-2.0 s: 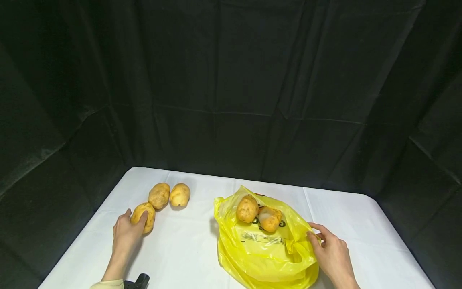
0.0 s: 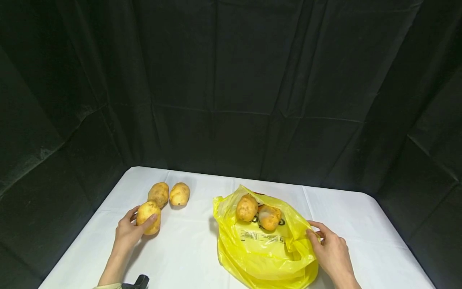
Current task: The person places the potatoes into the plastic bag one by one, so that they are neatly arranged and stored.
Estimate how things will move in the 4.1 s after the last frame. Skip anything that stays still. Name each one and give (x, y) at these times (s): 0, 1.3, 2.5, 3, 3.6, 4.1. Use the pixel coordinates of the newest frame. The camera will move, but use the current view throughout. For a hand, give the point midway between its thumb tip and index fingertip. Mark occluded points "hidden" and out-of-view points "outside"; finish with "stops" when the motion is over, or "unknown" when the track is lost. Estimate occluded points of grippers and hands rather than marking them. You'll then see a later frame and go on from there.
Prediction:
yellow potato: (149, 218) (206, 210) (222, 215) (231, 220) (240, 225) (248, 229)
left hand: (159, 208) (215, 198) (231, 202) (239, 206) (248, 211) (256, 215)

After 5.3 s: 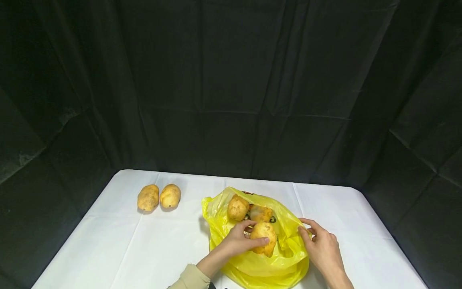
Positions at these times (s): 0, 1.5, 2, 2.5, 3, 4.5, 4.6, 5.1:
yellow potato: (263, 239) (274, 243) stops
left hand: (269, 227) (279, 229) (276, 228) (266, 220) (253, 213) (207, 191) (204, 191) (192, 189)

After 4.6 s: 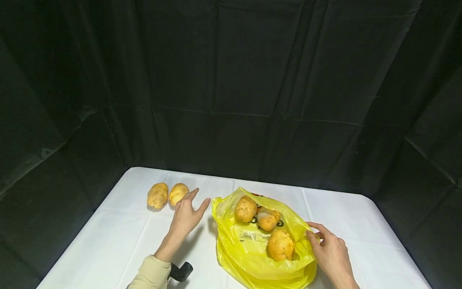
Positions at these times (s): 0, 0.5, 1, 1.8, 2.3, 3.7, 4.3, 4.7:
yellow potato: (178, 195) (178, 195) (178, 195) (181, 194) (183, 194) (191, 195) (203, 196) (210, 198)
left hand: (213, 191) (201, 189) (195, 188) (194, 188) (194, 188) (199, 191) (211, 190) (217, 192)

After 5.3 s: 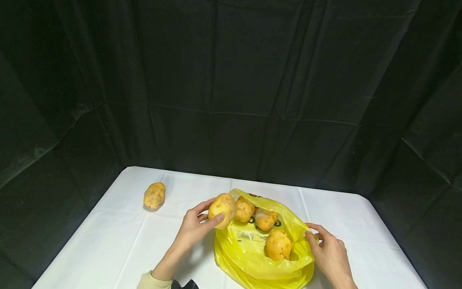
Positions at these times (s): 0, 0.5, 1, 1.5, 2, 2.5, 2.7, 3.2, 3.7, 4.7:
yellow potato: (222, 211) (233, 221) (240, 228) (248, 234) (251, 235) (254, 237) (254, 237) (253, 239) stops
left hand: (228, 204) (239, 212) (247, 219) (255, 225) (258, 227) (261, 229) (261, 230) (260, 231) (259, 230) (253, 224)

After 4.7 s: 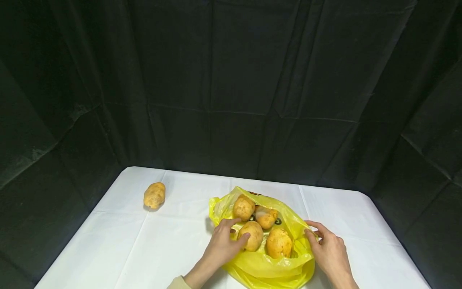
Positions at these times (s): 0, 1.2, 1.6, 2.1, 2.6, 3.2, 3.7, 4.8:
left hand: (253, 223) (230, 207) (217, 200) (197, 197) (181, 196) (166, 195) (162, 194) (160, 193)

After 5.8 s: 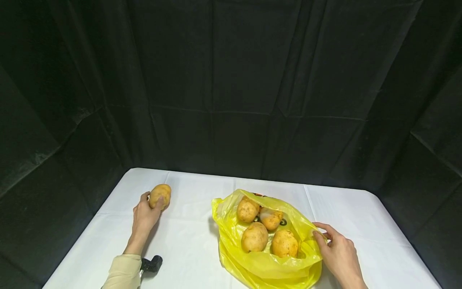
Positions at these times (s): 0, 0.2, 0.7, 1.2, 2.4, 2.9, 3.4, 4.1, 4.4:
yellow potato: (160, 197) (160, 198) (162, 197) (163, 198) (168, 200) (173, 202) (180, 204) (192, 205) (197, 207)
left hand: (166, 193) (168, 193) (168, 193) (172, 196) (177, 197) (182, 199) (190, 201) (201, 202) (206, 203)

